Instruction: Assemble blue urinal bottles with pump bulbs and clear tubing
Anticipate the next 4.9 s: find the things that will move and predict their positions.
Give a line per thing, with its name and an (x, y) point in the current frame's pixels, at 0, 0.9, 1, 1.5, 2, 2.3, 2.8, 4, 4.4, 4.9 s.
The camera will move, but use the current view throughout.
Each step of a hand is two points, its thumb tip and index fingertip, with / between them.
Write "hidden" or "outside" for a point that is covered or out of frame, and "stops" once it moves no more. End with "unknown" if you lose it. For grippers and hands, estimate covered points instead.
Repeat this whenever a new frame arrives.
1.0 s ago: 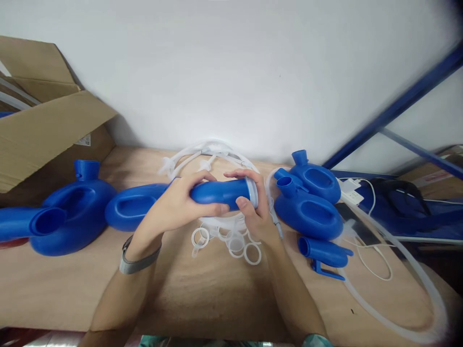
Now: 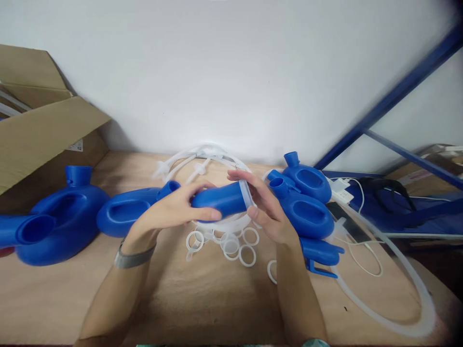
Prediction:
blue funnel cup with handle: (221, 200) (238, 208) (240, 208) (239, 220) (232, 211) (236, 205) (234, 200) (235, 199) (239, 200) (240, 201)
translucent cap with strap: (246, 196) (267, 209) (269, 209) (275, 221) (269, 218) (265, 214) hidden hidden (265, 201) (264, 208)
left hand: (224, 213)/(219, 191) (225, 214)/(241, 208) (228, 217)/(244, 211) (239, 237)/(240, 203) (238, 231)/(233, 187) (228, 220)/(235, 196) (228, 211)/(245, 203) (224, 214)/(243, 201) stops
right hand: (246, 206)/(236, 171) (263, 166)/(239, 161) (264, 167)/(240, 161) (265, 184)/(248, 158) (263, 188)/(256, 159) (256, 181)/(255, 163) (253, 171)/(241, 174) (251, 176)/(240, 172) (252, 175)/(242, 166) (252, 176)/(252, 183)

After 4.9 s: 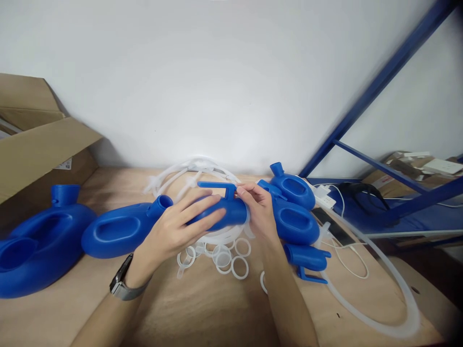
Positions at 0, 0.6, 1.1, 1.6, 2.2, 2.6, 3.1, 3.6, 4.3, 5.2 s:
blue funnel cup with handle: (226, 211) (225, 215) (225, 218) (220, 220) (225, 224) (219, 225) (223, 231) (220, 230) (224, 224) (211, 207)
translucent cap with strap: (248, 216) (249, 224) (252, 228) (247, 229) (251, 233) (248, 234) (252, 239) (251, 236) (255, 230) (222, 211)
left hand: (212, 222)/(226, 213) (213, 229)/(224, 214) (216, 234)/(224, 216) (216, 236)/(226, 217) (218, 240)/(231, 220) (216, 241)/(223, 214) (216, 247)/(224, 221) (219, 245)/(227, 220) (230, 233)/(227, 201) (135, 224)/(124, 207)
right hand: (236, 187)/(236, 193) (237, 194)/(237, 196) (238, 198)/(238, 201) (239, 199)/(237, 205) (242, 202)/(240, 210) (243, 200)/(240, 200) (240, 206)/(240, 199) (235, 206)/(237, 202) (245, 195)/(236, 182) (217, 211)/(224, 198)

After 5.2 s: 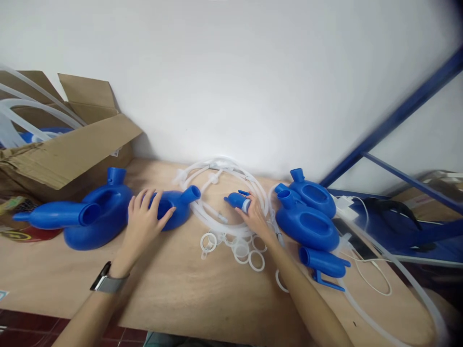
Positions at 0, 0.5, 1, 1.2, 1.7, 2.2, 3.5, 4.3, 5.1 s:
blue funnel cup with handle: (237, 200) (233, 197) (229, 193) stops
blue urinal bottle: (165, 209) (163, 217) (160, 218) stops
clear tube with connector cap: (214, 178) (214, 178) (214, 179) (216, 177) (265, 152) (221, 195) (230, 193) (228, 198) (225, 214)
left hand: (171, 206)/(163, 191) (170, 205)/(161, 200) (170, 204)/(161, 203) stops
right hand: (238, 207)/(244, 196) (237, 203)/(238, 194) (197, 181)/(200, 180) (205, 179)/(210, 179) (257, 142)/(254, 127) (226, 192)/(225, 193) (186, 197)/(198, 196) (210, 195)/(201, 190) (205, 255)/(198, 250)

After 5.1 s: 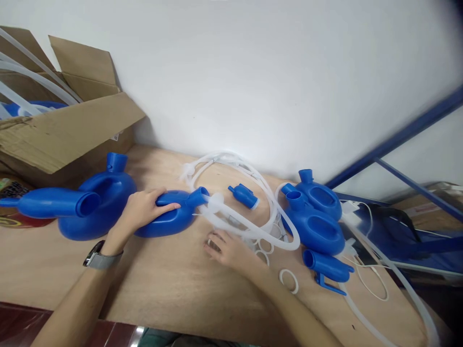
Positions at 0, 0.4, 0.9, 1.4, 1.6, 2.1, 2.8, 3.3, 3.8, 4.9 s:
clear tube with connector cap: (231, 212) (235, 200) (232, 185) (221, 184) stops
white plastic ring: (213, 244) (221, 200) (241, 170) (216, 192) (204, 195) stops
right hand: (209, 253)/(203, 247) (215, 206)/(210, 188) (235, 162)/(238, 167) (209, 187)/(213, 190) (198, 192)/(196, 187) (188, 200)/(189, 179) (190, 200)/(188, 178) (190, 199)/(195, 179) (190, 197)/(192, 181) (195, 202)/(194, 177)

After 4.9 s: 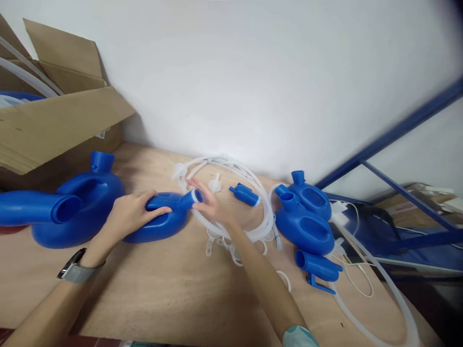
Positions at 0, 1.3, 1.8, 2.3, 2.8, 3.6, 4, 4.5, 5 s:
clear tube with connector cap: (215, 185) (215, 185) (215, 189) (224, 192) (223, 201) (216, 194) (231, 186) (207, 194) (205, 194)
right hand: (188, 204)/(187, 178) (192, 198)/(191, 187) (208, 197)/(212, 186) (232, 198)/(222, 192) (235, 199)/(230, 204) (223, 186)/(226, 197) (238, 178)/(246, 191) (204, 191)/(201, 187) (197, 208)/(192, 186)

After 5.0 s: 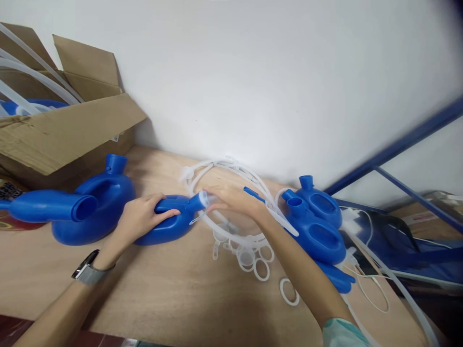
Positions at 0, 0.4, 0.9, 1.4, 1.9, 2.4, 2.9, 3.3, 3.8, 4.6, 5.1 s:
clear tube with connector cap: (213, 198) (214, 197) (213, 196) (243, 200) (233, 199) (228, 189) (221, 186) (224, 182) (227, 192) stops
right hand: (205, 211)/(200, 189) (203, 209)/(197, 191) (200, 206)/(200, 196) (197, 217)/(187, 208) (205, 195)/(201, 188) (193, 190)/(192, 199) (197, 184)/(195, 195) (197, 182)/(197, 194) (213, 198)/(200, 190) (210, 197)/(201, 192) (226, 192)/(208, 184)

